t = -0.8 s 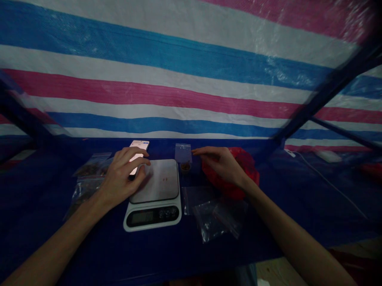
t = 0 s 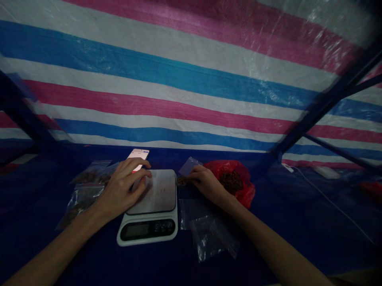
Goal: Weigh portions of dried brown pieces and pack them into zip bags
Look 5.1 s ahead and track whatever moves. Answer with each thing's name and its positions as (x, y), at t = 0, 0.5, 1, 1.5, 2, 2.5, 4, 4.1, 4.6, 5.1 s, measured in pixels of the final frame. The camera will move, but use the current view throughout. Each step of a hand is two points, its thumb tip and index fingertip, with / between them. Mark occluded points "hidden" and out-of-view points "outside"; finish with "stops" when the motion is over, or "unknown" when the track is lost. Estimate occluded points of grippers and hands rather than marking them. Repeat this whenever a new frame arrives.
left hand: (145, 178)/(151, 178) (144, 177)/(150, 178) (142, 176)/(149, 176) (141, 175)/(147, 176) (142, 175)/(147, 177) (143, 174)/(147, 176) (140, 174)/(147, 175) (140, 174)/(147, 175) (138, 173)/(144, 174) (137, 172)/(145, 173)
right hand: (189, 178)/(183, 181) (188, 182)/(182, 180) (188, 176)/(185, 175) (206, 193)/(204, 191) (184, 174)/(181, 173) (232, 182)/(225, 179) (188, 174)/(185, 168) (187, 180)/(185, 166) (176, 241)/(174, 243) (179, 193)/(175, 181)

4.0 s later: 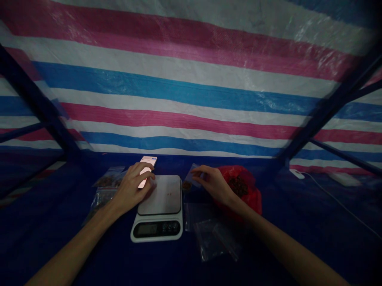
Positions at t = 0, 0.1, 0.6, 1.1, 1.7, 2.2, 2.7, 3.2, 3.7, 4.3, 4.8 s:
small clear plastic cup: (186, 187) (186, 187) (186, 187) (185, 186) (169, 177) (160, 189) (160, 189) (160, 189) (160, 189) (160, 189) hidden
clear zip bag: (211, 240) (211, 240) (211, 240) (211, 240) (211, 240) (211, 240) (211, 240) (211, 240) (211, 240) (195, 215) (188, 187)
left hand: (149, 179)/(155, 180) (150, 179)/(155, 180) (148, 178)/(153, 180) (147, 178)/(153, 179) (147, 179)/(154, 179) (145, 178)/(152, 178) (146, 178)/(155, 175) (144, 177)/(152, 173) (144, 177)/(153, 171) (160, 180)/(164, 167) (186, 182)/(195, 174)
right hand: (192, 180)/(188, 174) (191, 185)/(189, 172) (181, 241)/(179, 243) (183, 198)/(180, 186) (164, 187)/(157, 164) (196, 180)/(190, 161) (218, 179)/(211, 174) (218, 181)/(211, 180) (209, 216)/(200, 220) (195, 202)/(197, 200) (194, 184)/(188, 183)

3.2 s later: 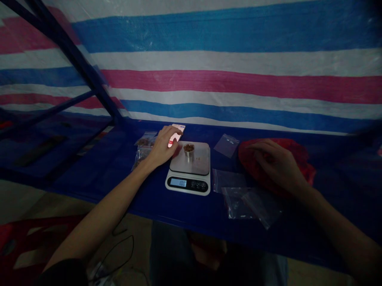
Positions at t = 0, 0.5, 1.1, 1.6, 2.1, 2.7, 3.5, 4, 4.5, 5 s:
small clear plastic cup: (189, 153) (189, 153) (189, 153) hidden hidden hidden (210, 146) (231, 147) (221, 154) (225, 155)
clear zip bag: (239, 203) (239, 203) (226, 177) (220, 150) (213, 156) (205, 163) (186, 140) (211, 149) (209, 155) (211, 158)
left hand: (174, 140)/(182, 136) (175, 139)/(182, 135) (190, 141)/(195, 129) (218, 146)/(230, 138) (211, 158)/(222, 151) (210, 148)/(212, 143) (190, 136)/(191, 134) (214, 149)/(216, 139) (212, 151)/(213, 148) (215, 153)/(218, 150)
right hand: (256, 151)/(247, 149) (240, 183)/(230, 184) (228, 166)/(230, 165) (229, 147)/(223, 145) (213, 170)/(207, 168) (215, 171)/(202, 168) (204, 152)/(207, 139) (225, 154)/(234, 137) (217, 162)/(227, 151) (220, 161)/(220, 150)

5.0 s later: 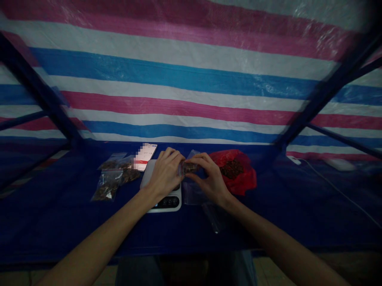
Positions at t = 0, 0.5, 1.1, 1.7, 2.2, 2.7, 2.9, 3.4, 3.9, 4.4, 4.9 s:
clear zip bag: (181, 172) (182, 173) (179, 168) (181, 168) (171, 163) (184, 180) (189, 183) (194, 172) (194, 181) (193, 186) (158, 162)
left hand: (183, 168)/(185, 164) (189, 169)/(188, 169) (191, 171)/(191, 167) (197, 172)/(195, 166) (176, 147)/(179, 149) (194, 163)/(188, 167) (196, 168)/(192, 171) (188, 157)/(190, 164) (191, 163)/(188, 173) (194, 169)/(193, 176) (153, 147)/(154, 154)
right hand: (186, 173)/(185, 164) (193, 174)/(181, 163) (197, 171)/(183, 161) (198, 167)/(189, 157) (194, 165)/(191, 159) (195, 165)/(191, 168) (194, 168)/(194, 173) (204, 157)/(206, 169) (200, 162)/(202, 174) (197, 167)/(199, 178) (219, 151)/(216, 161)

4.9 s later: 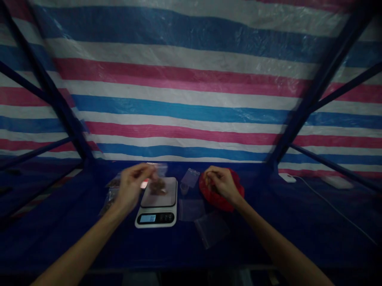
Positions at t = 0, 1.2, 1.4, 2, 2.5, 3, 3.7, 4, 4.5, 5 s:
clear zip bag: (157, 180) (122, 183) stops
left hand: (154, 169)/(154, 174) (147, 172)/(149, 175) (150, 174)/(151, 178) (146, 181)/(143, 183) (147, 180)/(144, 183) (146, 180)/(145, 183) (145, 180)/(144, 183) (145, 182)/(144, 184) (148, 182)/(147, 187) (151, 184)/(151, 189)
right hand: (206, 171)/(205, 179) (207, 183)/(200, 182) (207, 183)/(200, 182) (209, 180)/(202, 184) (194, 175)/(190, 173) (186, 183)/(181, 184) (183, 186)/(177, 185) (182, 179)/(179, 179) (190, 188)/(185, 189) (187, 182)/(184, 178)

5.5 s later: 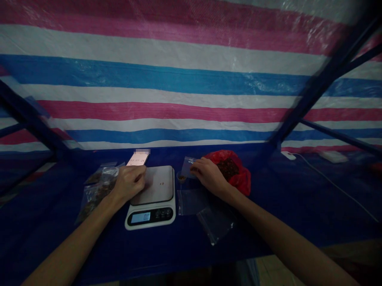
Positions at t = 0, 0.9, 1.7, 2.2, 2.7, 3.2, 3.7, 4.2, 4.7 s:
left hand: (139, 176)/(140, 183) (137, 172)/(136, 177) (121, 168)/(123, 172) (122, 168)/(124, 173) (123, 170)/(123, 175) (129, 173)/(131, 176) (132, 174)/(132, 177) stops
right hand: (191, 172)/(190, 173) (209, 166)/(204, 165) (207, 166)/(201, 160) (220, 158)/(214, 160) (195, 163)/(192, 164) (180, 174)/(177, 177) (180, 173)/(180, 176) (179, 173)/(180, 173) (210, 153)/(201, 154)

